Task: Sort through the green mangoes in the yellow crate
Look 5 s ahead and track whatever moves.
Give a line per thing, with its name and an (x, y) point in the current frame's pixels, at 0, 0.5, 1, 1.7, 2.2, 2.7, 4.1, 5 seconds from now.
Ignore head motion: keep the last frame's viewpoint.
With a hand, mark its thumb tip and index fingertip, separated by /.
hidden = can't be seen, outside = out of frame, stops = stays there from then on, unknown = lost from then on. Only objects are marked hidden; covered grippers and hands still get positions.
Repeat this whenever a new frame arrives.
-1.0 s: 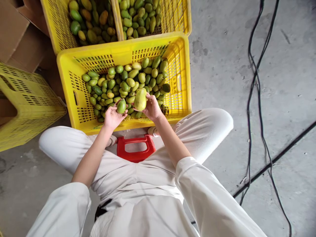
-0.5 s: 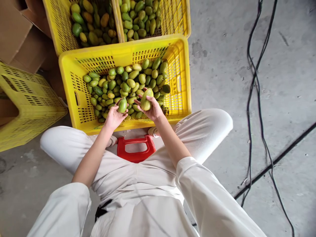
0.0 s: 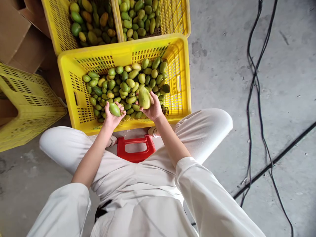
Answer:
small green mango: (115, 109) (115, 110) (111, 106) (119, 116) hidden hidden hidden hidden
large yellow-green mango: (145, 99) (147, 102) (148, 101) (142, 110) (123, 91) hidden hidden hidden
left hand: (107, 98)/(116, 104) (109, 100)/(118, 105) (102, 100)/(111, 101) (116, 110)/(122, 112) (130, 118)/(131, 120) (129, 117)/(131, 120) (116, 116)/(110, 111) (113, 120)/(109, 116)
right hand: (149, 91)/(142, 92) (155, 90)/(142, 95) (154, 89)/(144, 93) (145, 103)/(139, 104) (124, 82)/(119, 83) (129, 76)/(129, 76) (144, 111)/(143, 114) (146, 107)/(146, 107)

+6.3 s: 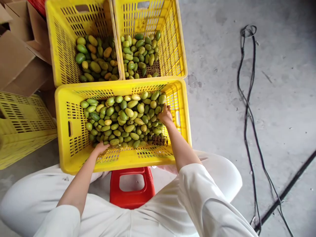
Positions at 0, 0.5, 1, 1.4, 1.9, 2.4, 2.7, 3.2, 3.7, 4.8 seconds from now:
pale speckled mango: hidden (104, 139) (112, 136) (111, 154) (103, 154) (102, 167) (112, 173) (108, 169) (116, 162) (106, 161)
oblong green mango: hidden hidden (138, 129) (146, 155) (148, 154) (146, 160) (145, 157) (150, 158) (147, 153) (152, 152)
left hand: (111, 144)/(106, 142) (109, 140)/(105, 139) (107, 131)/(113, 130) (106, 150)/(110, 148) (96, 154)/(101, 151) (90, 158)/(103, 157) (106, 164)/(113, 166) (95, 158)/(110, 154) (110, 159)/(116, 152) (96, 156)/(104, 153)
right hand: (161, 114)/(164, 104) (161, 114)/(162, 108) (140, 130)/(138, 122) (152, 159)/(144, 149) (155, 156)/(152, 143) (151, 157)/(144, 152) (152, 154)/(146, 148) (156, 154)/(147, 145) (154, 153)/(149, 143) (158, 147)/(150, 147)

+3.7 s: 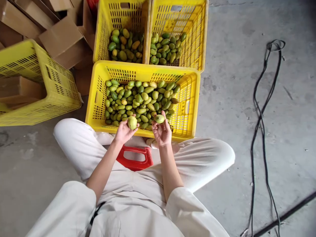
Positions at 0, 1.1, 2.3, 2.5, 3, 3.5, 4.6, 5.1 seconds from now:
pale speckled mango: (132, 122) (125, 119) (126, 120) (125, 121) (123, 116) (126, 121) (128, 118) (125, 120)
oblong green mango: (159, 118) (163, 120) (159, 120) (157, 120) (158, 120) (158, 120) (152, 121) (152, 122)
left hand: (129, 118)/(134, 115) (119, 113)/(125, 112) (119, 113)/(124, 112) (121, 113)/(128, 111) (117, 112)/(122, 108) (120, 113)/(129, 112) (125, 115)/(129, 114) (121, 114)/(130, 115)
right hand: (166, 117)/(162, 112) (169, 116)/(162, 115) (162, 115)/(158, 112) (163, 116)/(159, 111) (164, 117)/(160, 115) (164, 115)/(156, 115) (157, 117)/(154, 114) (157, 116)/(149, 114)

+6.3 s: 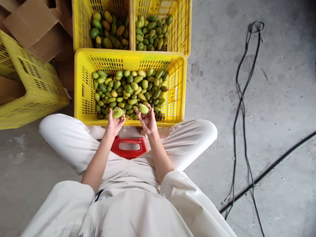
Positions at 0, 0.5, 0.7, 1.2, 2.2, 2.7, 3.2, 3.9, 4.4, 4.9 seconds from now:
pale speckled mango: (118, 113) (120, 114) (119, 113) (116, 116) (123, 117) (116, 113) (121, 113) stops
oblong green mango: (143, 109) (143, 109) (143, 111) (145, 111) (148, 110) (141, 113) stops
left hand: (111, 107)/(118, 109) (116, 109)/(122, 109) (113, 107)/(119, 105) (112, 109)/(117, 109) (120, 111)/(125, 110) (110, 108)/(117, 106) (118, 111)/(121, 104) (116, 109)/(121, 106) (124, 114)/(123, 108) (118, 110)/(123, 108)
right hand: (150, 107)/(147, 105) (146, 110)/(146, 104) (145, 110)/(146, 106) (148, 108)/(144, 107) (152, 107)/(146, 107) (143, 110)/(143, 108) (144, 110)/(139, 108) (142, 114)/(139, 106) (142, 109)/(140, 106) (142, 109)/(139, 109)

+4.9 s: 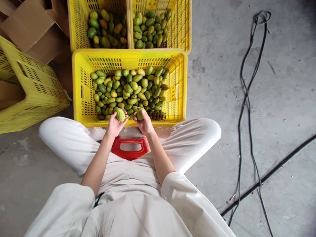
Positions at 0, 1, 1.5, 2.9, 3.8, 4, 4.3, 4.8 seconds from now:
pale speckled mango: (120, 115) (127, 117) (124, 117) (121, 114) (122, 114) (121, 114) (119, 112) (117, 110)
left hand: (117, 110)/(122, 108) (125, 115)/(126, 110) (121, 113)/(126, 110) (120, 110)/(121, 111) (118, 109)/(121, 109) (119, 110)/(122, 107) (117, 108)/(120, 105) (113, 106)/(116, 103)
right hand: (142, 109)/(138, 109) (146, 107)/(141, 111) (141, 108)/(139, 109) (143, 108)/(140, 108) (144, 107)/(139, 108) (138, 113)/(135, 109) (145, 105)/(140, 110) (147, 104)/(144, 109)

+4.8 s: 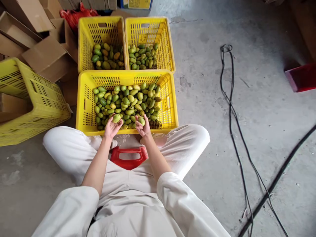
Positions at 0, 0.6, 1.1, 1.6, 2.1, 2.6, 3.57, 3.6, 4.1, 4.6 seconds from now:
oblong green mango: (141, 121) (139, 118) (141, 121) (137, 119) (141, 117) (145, 117) (141, 117) (140, 117) (141, 114) (142, 116)
left hand: (114, 115)/(116, 112) (112, 114)/(117, 112) (115, 117)/(119, 112) (120, 119)/(120, 115) (111, 113)/(117, 113) (109, 113)/(113, 111) (112, 115)/(115, 110) stops
right hand: (144, 113)/(141, 117) (142, 116)/(138, 112) (142, 113)/(139, 118) (140, 115)/(138, 114) (143, 113)/(139, 114) (148, 112)/(143, 117) (144, 111)/(140, 113) (143, 112)/(139, 113) (144, 111)/(139, 113) (147, 112)/(143, 112)

